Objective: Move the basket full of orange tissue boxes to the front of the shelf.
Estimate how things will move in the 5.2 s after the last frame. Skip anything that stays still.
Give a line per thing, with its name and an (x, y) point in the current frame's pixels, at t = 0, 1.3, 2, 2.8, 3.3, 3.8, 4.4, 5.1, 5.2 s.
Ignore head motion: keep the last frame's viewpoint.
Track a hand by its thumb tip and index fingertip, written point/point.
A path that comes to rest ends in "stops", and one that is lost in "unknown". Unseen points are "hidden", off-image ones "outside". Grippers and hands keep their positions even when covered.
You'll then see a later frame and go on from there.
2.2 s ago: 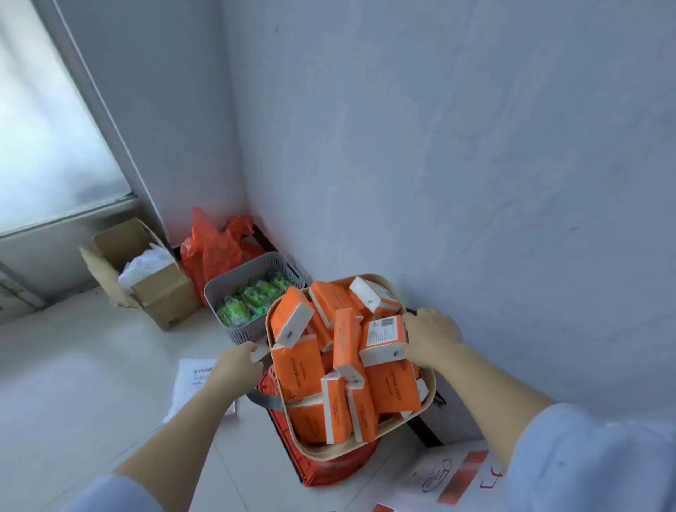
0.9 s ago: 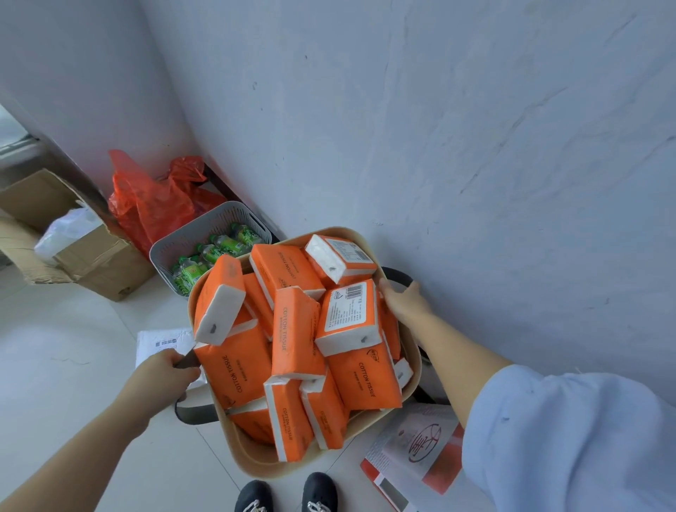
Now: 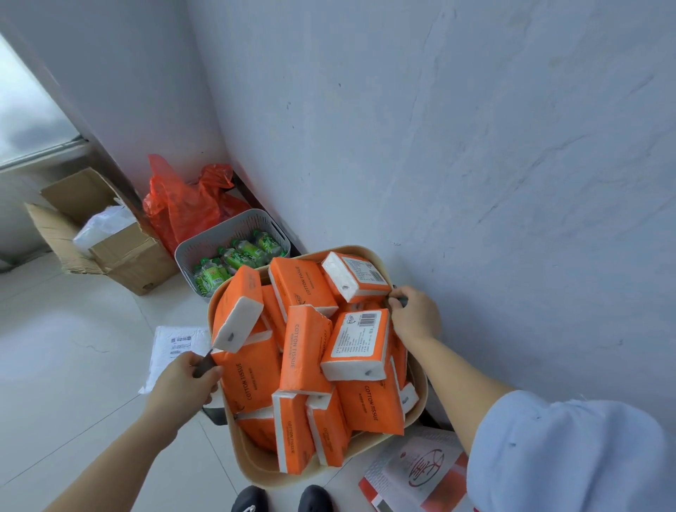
beige basket with dark handles: (315, 367) outside outside hidden hidden hidden hidden hidden hidden
left hand: (218, 367)/(213, 372) (11, 344)/(30, 342) outside unknown
right hand: (395, 294)/(389, 294) outside unknown

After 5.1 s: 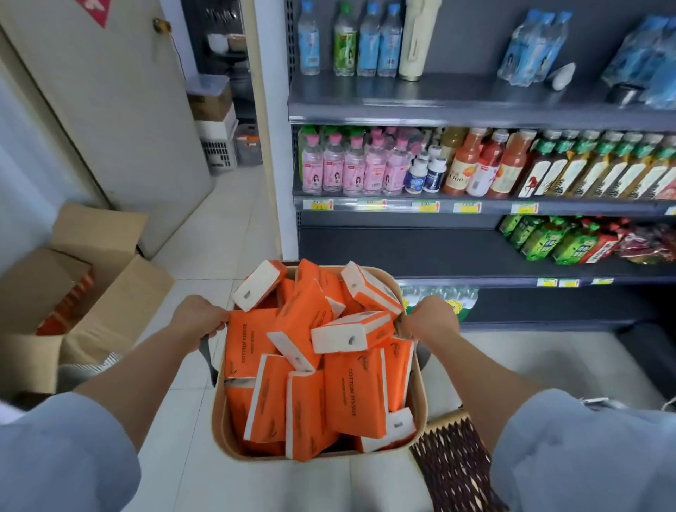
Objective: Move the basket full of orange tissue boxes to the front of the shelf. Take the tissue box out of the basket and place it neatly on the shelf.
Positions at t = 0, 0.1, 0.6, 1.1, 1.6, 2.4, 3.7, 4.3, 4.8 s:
beige basket with dark handles: (319, 366) (330, 344) (331, 290) (310, 280) (315, 287) (327, 341) (338, 360) (358, 354) (358, 354)
orange tissue pack: (356, 393) (356, 393) (356, 393) (356, 393) (356, 393) (356, 393) (356, 393) (356, 393) (305, 382)
orange tissue pack: (352, 333) (352, 333) (352, 333) (352, 333) (352, 333) (352, 333) (352, 333) (352, 333) (293, 353)
left hand: (225, 322)/(220, 324) (238, 310)/(236, 311) (252, 290)/(252, 291) (236, 291)/(237, 292) (245, 324)/(248, 329) (276, 383)/(278, 382) (294, 394)/(296, 396) (313, 371)/(302, 372) (345, 353)/(329, 335)
right hand: (415, 322)/(417, 325) (414, 303)/(418, 308) (381, 260)/(387, 262) (353, 251)/(356, 257) (337, 255)/(342, 259) (335, 307)/(342, 311) (339, 321)/(341, 324) (352, 339)/(346, 339) (353, 355)/(343, 344)

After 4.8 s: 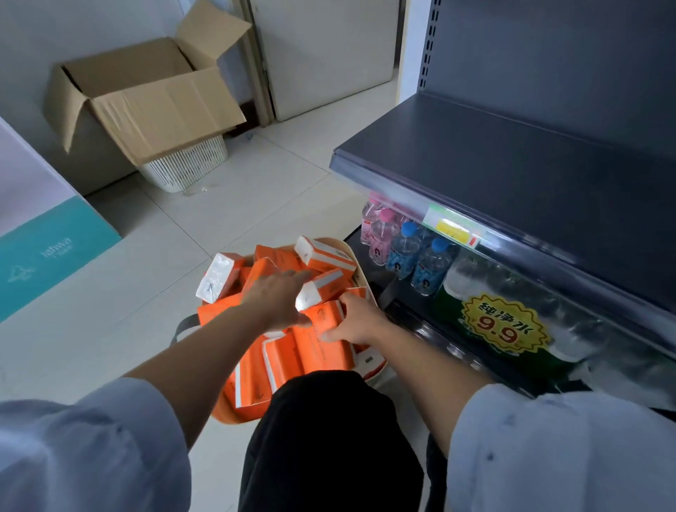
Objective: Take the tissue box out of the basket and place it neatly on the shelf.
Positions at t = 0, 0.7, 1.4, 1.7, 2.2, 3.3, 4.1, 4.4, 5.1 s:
orange tissue pack: (325, 338) (381, 287) (448, 225) (484, 184) (572, 151) (540, 105) (545, 95) (551, 84) (551, 84)
orange tissue pack: (321, 289) (336, 256) (386, 200) (421, 165) (453, 140) (477, 138) (477, 143) (493, 138) (531, 117)
left hand: (311, 320)/(312, 269) (336, 250)/(331, 229) (395, 188)/(390, 171) (433, 143)/(426, 131) (455, 112)/(441, 98) (486, 110)/(463, 101) (456, 139)/(478, 100) (474, 128)/(491, 97) (503, 110)/(530, 76)
right hand: (321, 336)/(333, 306) (385, 256)/(384, 257) (459, 199)/(472, 207) (507, 156)/(507, 163) (605, 153)/(619, 128) (566, 101)/(580, 86) (569, 102)/(593, 72) (574, 140)/(603, 110) (573, 158)/(586, 143)

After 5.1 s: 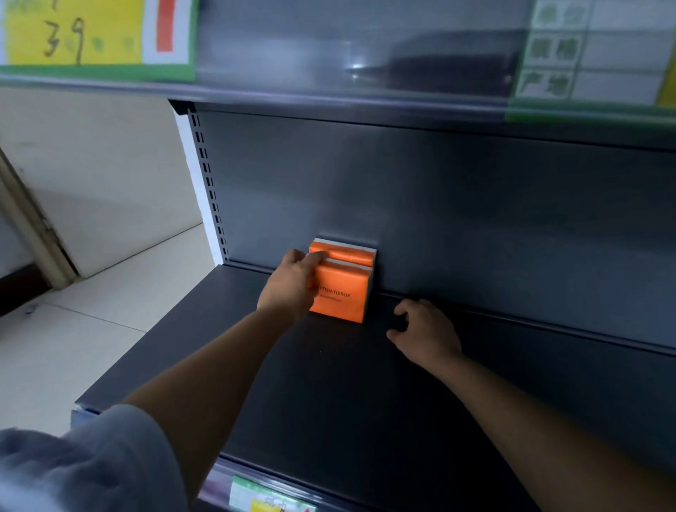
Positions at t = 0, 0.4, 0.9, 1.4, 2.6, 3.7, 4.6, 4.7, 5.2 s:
orange tissue pack: hidden hidden hidden hidden outside outside (264, 394) (293, 378) (328, 336)
orange tissue pack: hidden hidden hidden hidden outside outside outside (157, 476) (258, 392)
left hand: (308, 287)/(322, 251) (309, 285)/(324, 247) (299, 305)/(297, 260) (166, 411)/(175, 350) outside outside outside/(79, 456) (129, 481)/(120, 410) (232, 393)/(223, 334)
right hand: (389, 327)/(395, 305) (388, 328)/(394, 308) (385, 337)/(391, 316) (308, 420)/(318, 385) outside outside (286, 405)/(300, 358) (312, 386)/(335, 337) (351, 340)/(359, 310)

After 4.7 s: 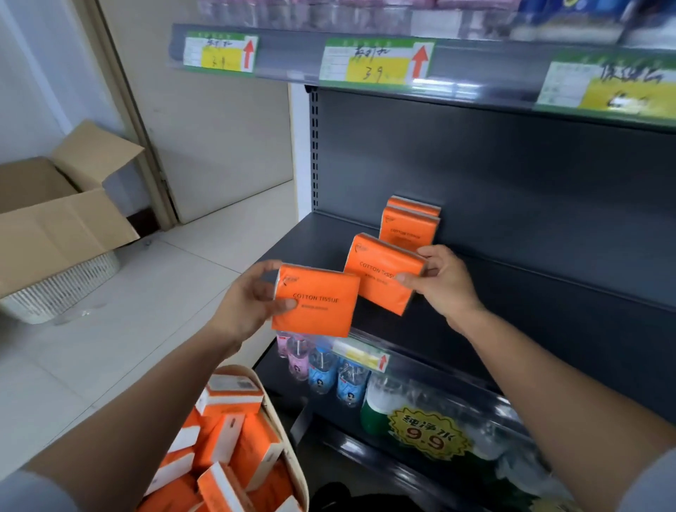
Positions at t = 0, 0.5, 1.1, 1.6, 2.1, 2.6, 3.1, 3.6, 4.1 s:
orange tissue pack: (383, 273) (402, 258) (403, 242) (401, 239) (401, 233) stops
orange tissue pack: (316, 301) (360, 279) (364, 276) (364, 274) (373, 270) (377, 262) (390, 253) stops
left hand: (294, 307)/(286, 272) (344, 278)/(337, 244) (348, 274)/(344, 243) (349, 272)/(343, 240) (353, 270)/(350, 238) (350, 266)/(346, 231) (327, 273)/(329, 246) (317, 282)/(322, 253) (225, 358)/(231, 332)
right hand: (396, 279)/(412, 253) (418, 264)/(426, 245) (417, 246)/(430, 224) (410, 244)/(424, 229) (415, 244)/(434, 232) (397, 265)/(400, 244) (408, 255)/(414, 234) (409, 250)/(427, 227) (280, 365)/(282, 351)

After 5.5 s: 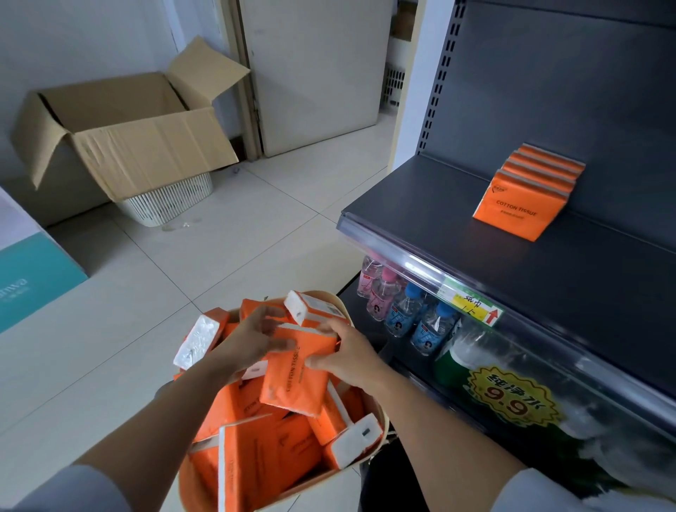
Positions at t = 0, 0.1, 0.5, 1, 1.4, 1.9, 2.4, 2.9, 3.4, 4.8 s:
orange tissue pack: (298, 368) (286, 377) (317, 355) (318, 345) (337, 318) (353, 289) (418, 242) (503, 218) (518, 223) (533, 203)
orange tissue pack: (249, 462) (249, 462) (250, 463) (275, 403) (300, 370) (316, 328) (362, 267) (496, 221) (550, 200) (572, 212)
left hand: (295, 347)/(290, 318) (299, 347)/(293, 319) (267, 405)/(254, 396) (278, 362)/(269, 355) (283, 367)/(292, 342) (307, 345)/(303, 319) (340, 265)/(331, 254) (413, 246)/(391, 222) (441, 228)/(442, 200) (459, 228)/(468, 193)
right hand: (301, 360)/(309, 330) (298, 362)/(311, 338) (326, 347)/(335, 309) (327, 340)/(339, 311) (342, 318)/(362, 296) (358, 298)/(381, 275) (427, 251)/(450, 227) (515, 232)/(546, 200) (539, 232)/(556, 207) (511, 242)/(520, 218)

